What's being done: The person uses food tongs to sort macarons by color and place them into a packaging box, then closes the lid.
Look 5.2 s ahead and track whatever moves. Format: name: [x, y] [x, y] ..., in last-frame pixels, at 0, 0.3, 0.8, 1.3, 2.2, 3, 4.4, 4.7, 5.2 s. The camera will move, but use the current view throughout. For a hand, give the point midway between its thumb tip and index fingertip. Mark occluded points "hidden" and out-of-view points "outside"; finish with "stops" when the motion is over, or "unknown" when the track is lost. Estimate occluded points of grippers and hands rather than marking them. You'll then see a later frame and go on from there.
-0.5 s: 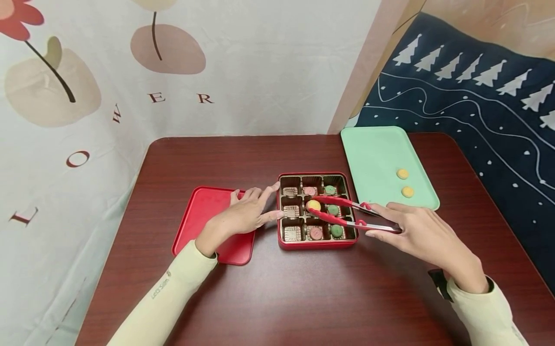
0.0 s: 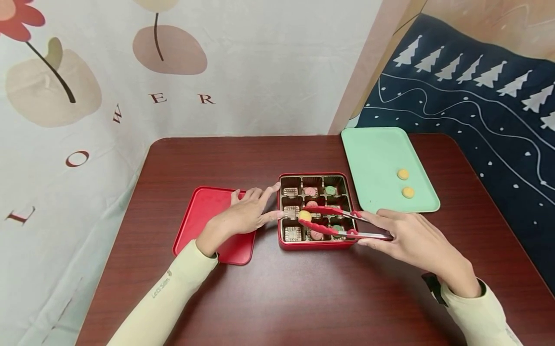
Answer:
red and steel food tongs: [347, 224] [343, 229] [339, 231] [338, 233] [341, 231] [345, 226] [368, 209] [371, 208] [380, 205]
yellow macaron: [304, 216] [299, 222] [296, 227] [294, 228] [291, 235] stops
right hand: [351, 231] [348, 235] [343, 239] [342, 240] [348, 239] [354, 233] [376, 221] [379, 219] [389, 218]

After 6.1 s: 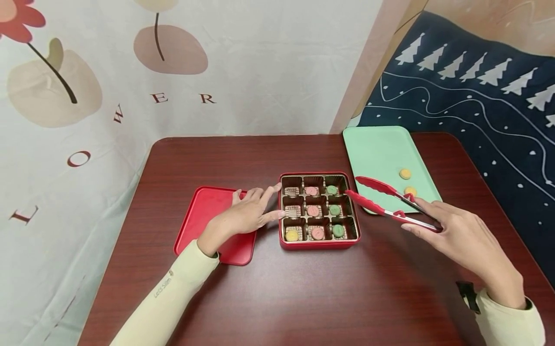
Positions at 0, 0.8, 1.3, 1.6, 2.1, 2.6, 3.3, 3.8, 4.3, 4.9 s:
red and steel food tongs: [396, 204] [403, 204] [408, 206] [417, 206] [420, 206] [423, 208] [430, 208] [434, 208] [438, 209] [442, 207]
right hand: [403, 216] [410, 217] [415, 219] [425, 219] [429, 220] [432, 223] [439, 223] [442, 224] [446, 223] [450, 222]

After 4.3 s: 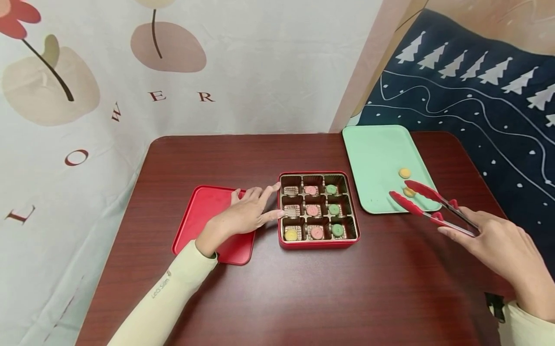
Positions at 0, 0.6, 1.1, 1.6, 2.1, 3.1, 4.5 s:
red and steel food tongs: [437, 209] [442, 207] [444, 207] [445, 208] [445, 208] [436, 203] [409, 199]
yellow macaron: [409, 191] [409, 191] [409, 191] [409, 191] [410, 190] [397, 182] [367, 180]
right hand: [446, 222] [450, 221] [451, 222] [453, 222] [451, 221] [442, 217] [417, 212]

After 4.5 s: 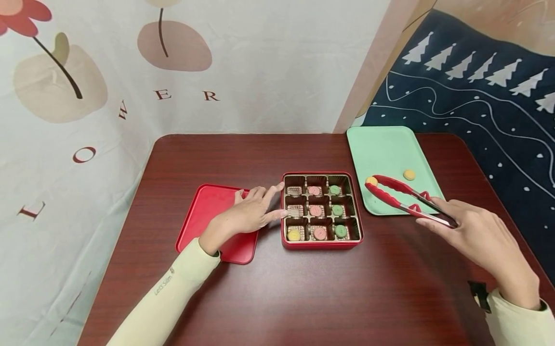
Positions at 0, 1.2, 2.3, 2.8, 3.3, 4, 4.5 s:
red and steel food tongs: [414, 201] [392, 199] [366, 203] [359, 206] [350, 211] [344, 212] [341, 212]
yellow macaron: [372, 182] [349, 183] [324, 191] [316, 196] [307, 201] [302, 203] [299, 205]
right hand: [422, 214] [401, 211] [374, 213] [365, 217] [356, 219] [350, 220] [348, 220]

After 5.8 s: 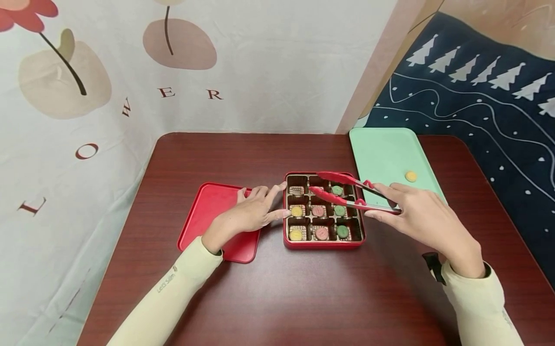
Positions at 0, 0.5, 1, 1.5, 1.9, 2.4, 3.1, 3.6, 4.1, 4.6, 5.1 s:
red and steel food tongs: [358, 193] [371, 184] [381, 177] [393, 176] [399, 177] [404, 179] [415, 182] [421, 183] [426, 185] [431, 186] [434, 186]
right hand: [364, 202] [379, 195] [388, 188] [400, 187] [406, 188] [412, 191] [424, 193] [429, 195] [433, 196] [439, 197] [445, 198]

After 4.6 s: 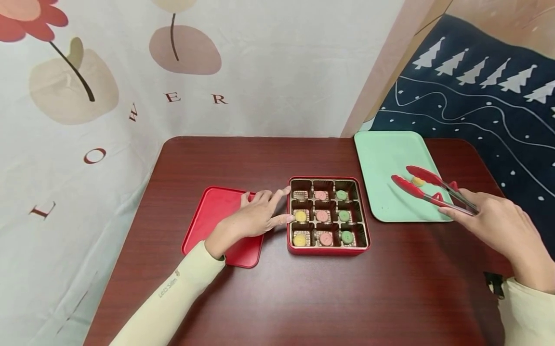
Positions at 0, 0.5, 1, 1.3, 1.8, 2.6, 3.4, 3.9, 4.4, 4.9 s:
red and steel food tongs: [438, 190] [442, 191] [445, 192] [447, 192] [449, 193] [451, 194] [451, 196] [452, 199] [449, 197] [441, 194]
right hand: [447, 202] [452, 203] [456, 204] [456, 205] [459, 207] [460, 207] [460, 208] [460, 208] [457, 206] [448, 202]

